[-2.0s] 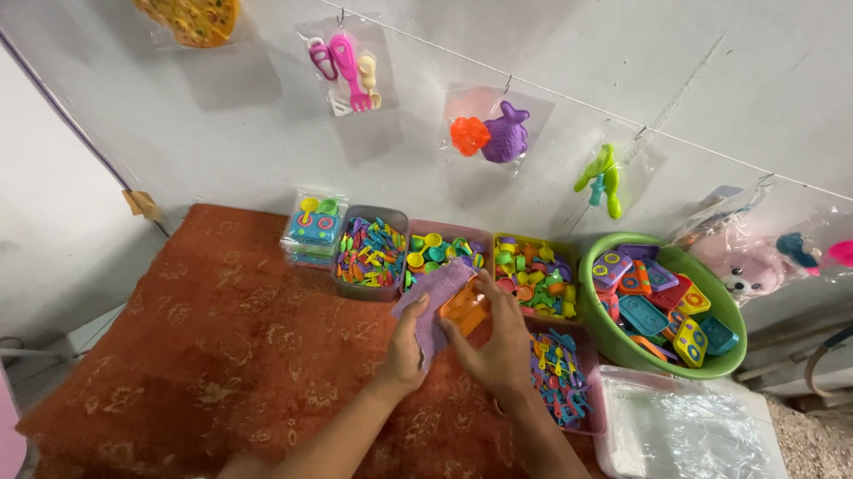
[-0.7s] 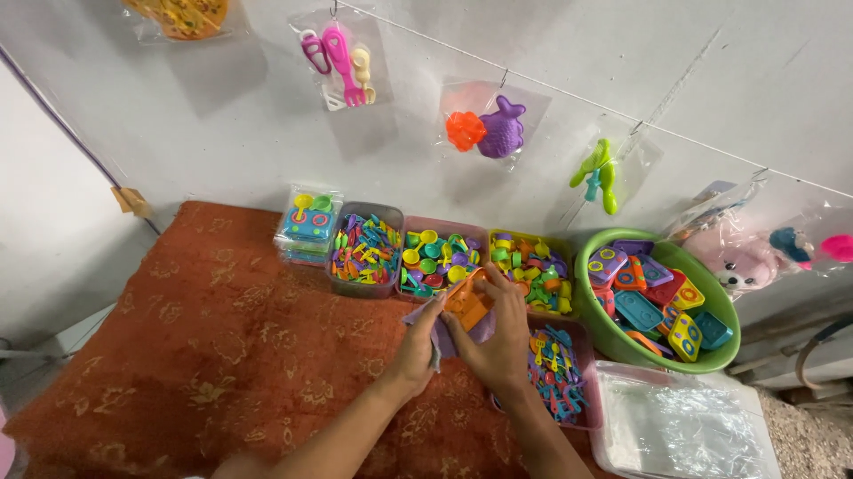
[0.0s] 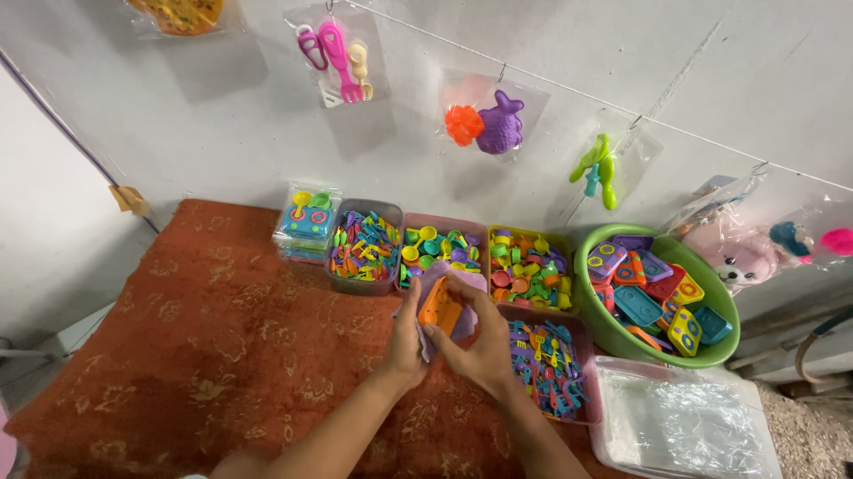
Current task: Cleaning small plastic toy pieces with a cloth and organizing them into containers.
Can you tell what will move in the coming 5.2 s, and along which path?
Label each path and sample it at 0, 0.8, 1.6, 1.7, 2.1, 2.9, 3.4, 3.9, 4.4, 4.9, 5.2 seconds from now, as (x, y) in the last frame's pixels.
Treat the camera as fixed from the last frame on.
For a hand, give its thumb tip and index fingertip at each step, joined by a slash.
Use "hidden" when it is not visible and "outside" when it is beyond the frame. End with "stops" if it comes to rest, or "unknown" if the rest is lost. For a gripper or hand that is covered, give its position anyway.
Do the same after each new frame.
orange toy stove: (440, 307) (471, 299) (446, 304) (451, 304) (469, 295) (445, 299) (447, 293) (443, 300) (441, 296) (434, 290) (429, 284)
purple cloth: (453, 299) (441, 317) (428, 292) (437, 292) (477, 279) (469, 277) (456, 272) (449, 273) (456, 278) (463, 291) (462, 295)
left hand: (415, 271)/(447, 271) (425, 289)/(460, 278) (456, 287)/(439, 293) (456, 296)/(442, 293) (465, 298)/(418, 265) (454, 316)/(450, 276) (452, 296)/(451, 281) (447, 282)/(448, 276) (452, 290)/(442, 280) (444, 279)/(422, 268) (440, 274)/(415, 268)
right hand: (426, 328)/(448, 285) (454, 323)/(472, 276) (473, 281)/(463, 297) (463, 292)/(467, 291) (473, 286)/(492, 291) (460, 295)/(454, 318) (459, 298)/(454, 329) (457, 299)/(455, 332) (448, 308)/(444, 329) (444, 306)/(452, 329) (445, 302)/(450, 330)

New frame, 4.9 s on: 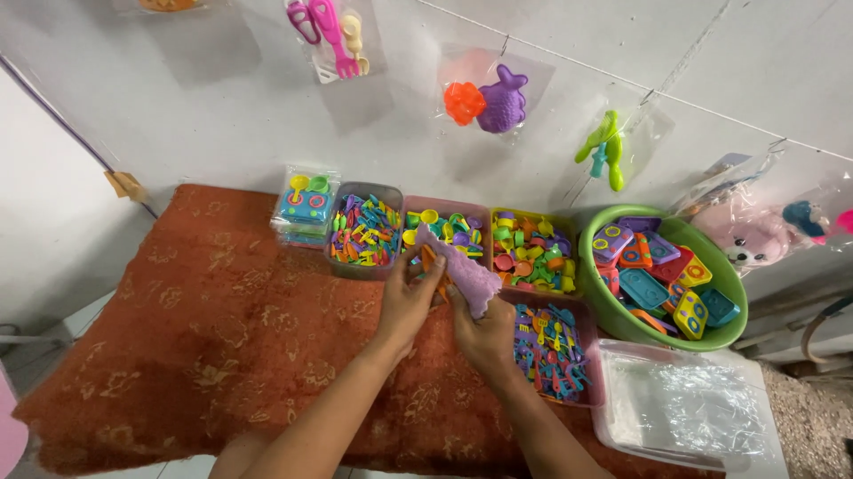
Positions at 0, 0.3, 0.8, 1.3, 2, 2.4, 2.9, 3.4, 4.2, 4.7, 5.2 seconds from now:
orange toy stove: (435, 270) (430, 264) (427, 268) (415, 261) (422, 273) (426, 269) (439, 283) (447, 292) (438, 278) (412, 258) (431, 266)
purple cloth: (464, 271) (463, 276) (454, 271) (446, 275) (452, 274) (469, 285) (457, 267) (480, 279) (466, 287) (451, 290) (465, 286)
left hand: (445, 259)/(423, 248) (441, 254)/(416, 248) (422, 255)/(418, 235) (407, 248)/(410, 233) (408, 258)/(421, 235) (418, 266)/(423, 234) (442, 283)/(445, 249) (442, 285)/(448, 253) (438, 280)/(435, 239) (406, 253)/(396, 226) (421, 259)/(420, 234)
right hand: (445, 287)/(454, 309) (446, 282)/(451, 311) (461, 278)/(450, 317) (446, 302)/(436, 271) (452, 291)/(434, 272) (504, 263)/(490, 276) (454, 284)/(448, 324) (477, 276)/(471, 253) (466, 287)/(459, 256) (449, 301)/(437, 270) (458, 272)/(450, 297)

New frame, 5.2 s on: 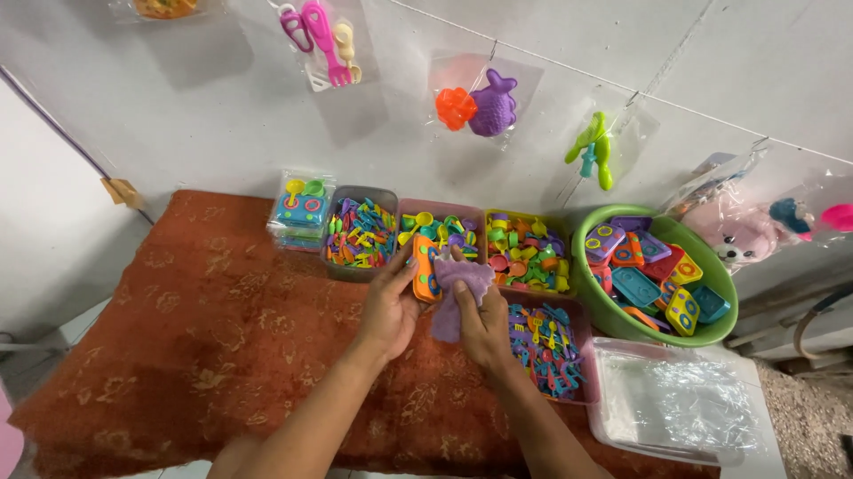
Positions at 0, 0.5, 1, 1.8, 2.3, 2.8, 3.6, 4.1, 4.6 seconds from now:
orange toy stove: (426, 269) (433, 273) (434, 276) (411, 265) (399, 256) (420, 264) (442, 277) (428, 272) (428, 271)
purple cloth: (458, 287) (460, 286) (455, 283) (436, 288) (434, 287) (453, 279) (471, 269) (465, 270) (463, 267)
left hand: (416, 262)/(416, 237) (431, 264)/(431, 239) (442, 274)/(436, 245) (401, 247)/(402, 245) (386, 243)/(392, 236) (406, 254)/(412, 236) (451, 281)/(447, 250) (452, 280)/(440, 248) (456, 277)/(435, 245)
right hand: (452, 273)/(445, 299) (458, 268)/(443, 300) (449, 284)/(442, 311) (431, 298)/(430, 292) (435, 299)/(430, 290) (445, 292)/(444, 272) (463, 281)/(457, 270) (460, 280)/(450, 275) (454, 277)/(447, 269)

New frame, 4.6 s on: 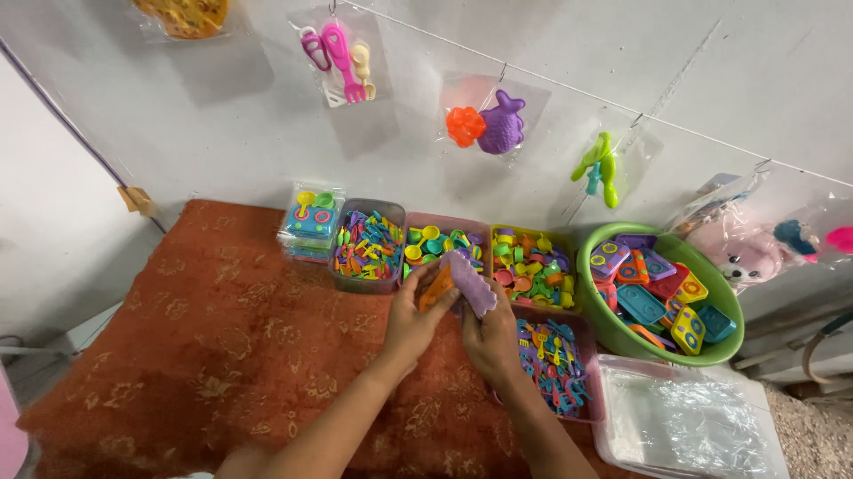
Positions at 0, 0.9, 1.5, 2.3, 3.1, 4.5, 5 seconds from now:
orange toy stove: (436, 286) (433, 293) (419, 275) (421, 279) (424, 280) (446, 283) (440, 288)
purple cloth: (471, 283) (463, 289) (461, 294) (467, 292) (450, 292) (479, 286) (466, 294)
left hand: (464, 293)/(443, 262) (416, 270)/(443, 275) (384, 260)/(414, 253) (404, 262)/(416, 263) (420, 263)/(434, 273) (444, 270)/(448, 268) (443, 275)/(446, 280)
right hand: (461, 293)/(455, 285) (447, 292)/(452, 320) (451, 302)/(450, 330) (494, 283)/(482, 304) (448, 309)/(439, 291) (497, 283)/(487, 297) (462, 294)/(446, 281)

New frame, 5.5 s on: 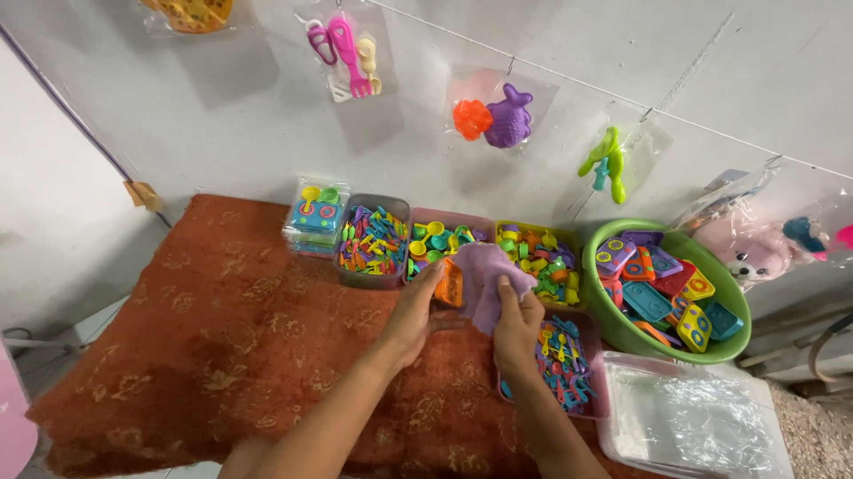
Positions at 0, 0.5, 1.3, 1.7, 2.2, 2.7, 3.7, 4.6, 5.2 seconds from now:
orange toy stove: (449, 283) (449, 296) (447, 294) (448, 297) (439, 284) (436, 279) (438, 280) (426, 275) (429, 276)
purple cloth: (488, 279) (474, 295) (468, 317) (477, 325) (456, 312) (456, 322) (439, 328) (444, 318) (449, 321)
left hand: (444, 263)/(451, 258) (461, 275)/(470, 271) (438, 269)/(446, 279) (442, 267)/(453, 292) (433, 257)/(436, 256) (420, 247)/(419, 245) (425, 259)/(444, 259) (408, 252)/(408, 247) (414, 258)/(423, 257)
right hand: (504, 277)/(495, 287) (461, 293)/(459, 275) (468, 304)/(464, 294) (461, 302)/(470, 297) (455, 301)/(446, 292) (454, 306)/(449, 298) (446, 310)/(429, 299) (458, 302)/(447, 293) (466, 304)/(453, 295)

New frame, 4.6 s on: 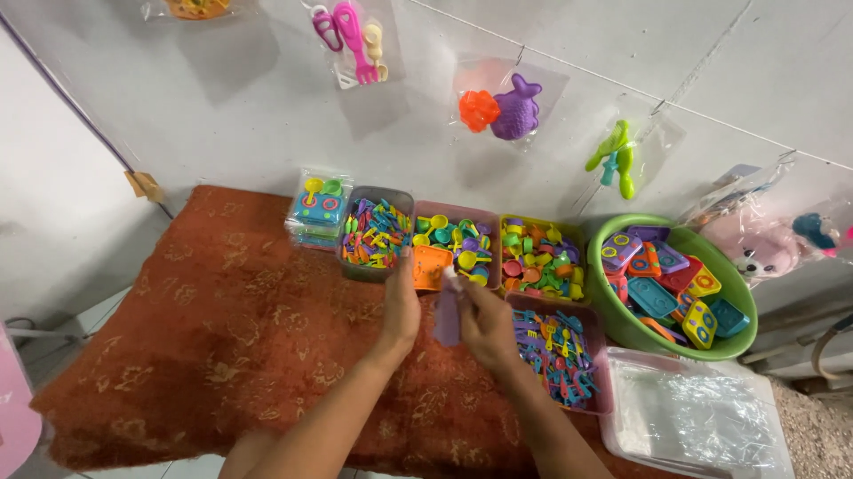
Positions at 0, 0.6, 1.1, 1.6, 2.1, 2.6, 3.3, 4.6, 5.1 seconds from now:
orange toy stove: (431, 267) (433, 268) (443, 276) (440, 273) (441, 277) (440, 280) (440, 270) (423, 293) hidden
purple cloth: (448, 310) (453, 313) (453, 311) (457, 312) (445, 320) (445, 321) (463, 308) (437, 297) (431, 295)
left hand: (412, 243)/(412, 238) (418, 250)/(427, 248) (432, 254)/(450, 275) (428, 255)/(435, 250) (430, 259)/(445, 262) (426, 260)/(439, 264) (436, 255)/(441, 263) (386, 260)/(432, 268) (404, 255)/(439, 264)
right hand: (462, 294)/(451, 285) (470, 297)/(457, 288) (470, 293)/(455, 280) (476, 289)/(465, 276) (450, 299)/(438, 279) (450, 303)/(437, 281) (483, 280)/(470, 274) (443, 306)/(437, 282) (440, 308)/(423, 282)

